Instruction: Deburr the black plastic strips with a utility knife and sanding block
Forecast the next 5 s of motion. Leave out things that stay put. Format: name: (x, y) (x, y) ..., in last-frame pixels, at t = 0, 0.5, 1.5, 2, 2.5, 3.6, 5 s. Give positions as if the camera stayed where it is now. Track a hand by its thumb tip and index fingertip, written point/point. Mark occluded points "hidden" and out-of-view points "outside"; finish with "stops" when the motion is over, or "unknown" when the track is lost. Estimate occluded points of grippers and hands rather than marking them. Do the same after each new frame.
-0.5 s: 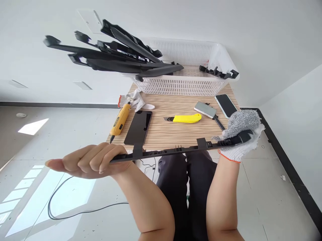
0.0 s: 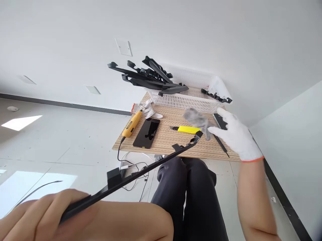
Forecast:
long black plastic strip: (176, 166) (166, 203) (263, 134) (191, 97) (187, 112) (203, 122) (197, 124)
grey cloth: (196, 120) (192, 125) stops
black caliper: (220, 143) (220, 143) (220, 143) (219, 146) (232, 126) hidden (210, 158)
right hand: (230, 116)/(237, 110) (155, 239)/(147, 194) unknown

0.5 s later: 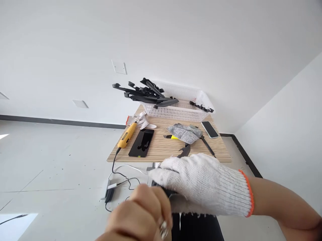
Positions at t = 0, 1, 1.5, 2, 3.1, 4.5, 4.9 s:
long black plastic strip: (169, 181) (234, 133) (181, 109) (179, 121) (192, 129) (187, 131) (187, 131)
black caliper: (207, 145) (207, 145) (206, 146) (214, 129) hidden (199, 156) (198, 155)
left hand: (152, 234)/outside (183, 146)/(185, 137) (194, 147)/(191, 136) (190, 147)/(190, 131) (193, 139)/(195, 146) (186, 135)/(195, 133) (186, 135)/(195, 133)

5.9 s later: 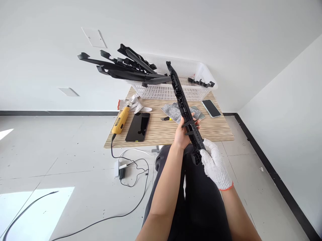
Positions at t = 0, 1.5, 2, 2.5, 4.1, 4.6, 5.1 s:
long black plastic strip: (185, 111) hidden (211, 64) hidden (204, 80) stops
long black plastic strip: hidden hidden hidden hidden hidden (192, 131) (192, 139)
black caliper: (195, 136) (211, 125) (211, 125) (211, 125) (211, 125) (211, 123) (218, 115)
left hand: (182, 116)/(193, 113) (179, 115)/(186, 117) (181, 117)/(187, 121) (183, 119)/(188, 124) (183, 121)/(202, 122) (188, 126)/(203, 130) (190, 132)/(199, 134)

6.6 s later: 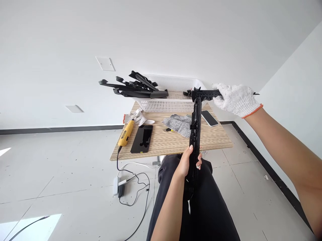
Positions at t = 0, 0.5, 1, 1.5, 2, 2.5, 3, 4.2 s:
long black plastic strip: (195, 142) (195, 140) (195, 140) (196, 140) (195, 139) (204, 123) (202, 123) (205, 123)
black caliper: (211, 93) (210, 110) (209, 114) (211, 116) (229, 101) (210, 104) (221, 106) (221, 112)
left hand: (192, 145)/(200, 148) (192, 144)/(200, 148) (192, 144)/(200, 148) (193, 144)/(201, 148) (192, 144)/(201, 148) (201, 150)/(207, 152) (200, 148)/(204, 155) (202, 149)/(205, 156)
right hand: (218, 95)/(215, 87) (215, 111)/(217, 90) (216, 117)/(214, 96) (218, 118)/(212, 104) (223, 112)/(222, 102) (202, 116)/(207, 113) (224, 112)/(222, 100) (222, 117)/(232, 100)

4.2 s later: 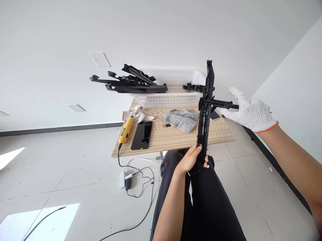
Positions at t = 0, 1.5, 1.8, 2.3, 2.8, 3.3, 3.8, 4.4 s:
long black plastic strip: (205, 117) (204, 117) (204, 116) (210, 103) (192, 101) (193, 108) (192, 106) (187, 107)
black caliper: (222, 104) (217, 122) (238, 106) (206, 118) (211, 126) (206, 129) (206, 130) (216, 128)
left hand: (202, 144)/(206, 151) (203, 144)/(206, 150) (202, 144)/(206, 150) (207, 150)/(206, 143) (195, 140)/(191, 134) (195, 140)/(186, 131) (195, 141)/(187, 130) (192, 138)/(183, 130)
right hand: (224, 110)/(235, 91) (225, 123)/(223, 118) (229, 117)/(229, 113) (204, 127)/(211, 134) (216, 126)/(217, 125) (214, 129)/(216, 128) (213, 130)/(216, 130) (221, 133)/(223, 132)

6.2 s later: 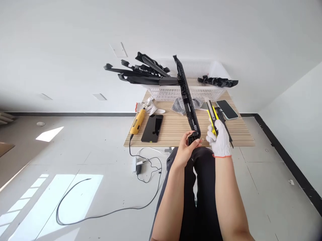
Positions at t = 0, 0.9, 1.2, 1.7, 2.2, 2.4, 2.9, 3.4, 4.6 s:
long black plastic strip: (187, 100) (184, 95) (183, 95) (184, 97) (184, 96) (184, 96) (184, 97) stops
yellow utility knife: (213, 117) (210, 140) (207, 141) (208, 140) (209, 143) (211, 140) (218, 133) (213, 137) (210, 145)
left hand: (199, 138)/(194, 133) (194, 141)/(190, 135) (195, 141)/(190, 135) (194, 142)/(190, 136) (193, 142)/(190, 135) (193, 141)/(189, 135) (192, 141)/(189, 134) (194, 142)/(190, 135) (195, 142)/(190, 136)
right hand: (214, 119)/(210, 121) (213, 146)/(213, 142) (209, 144)/(210, 136) (210, 146)/(210, 140) (211, 146)/(210, 142) (212, 145)/(211, 142) (221, 143)/(222, 145) (214, 146)/(215, 148) (213, 147)/(216, 151)

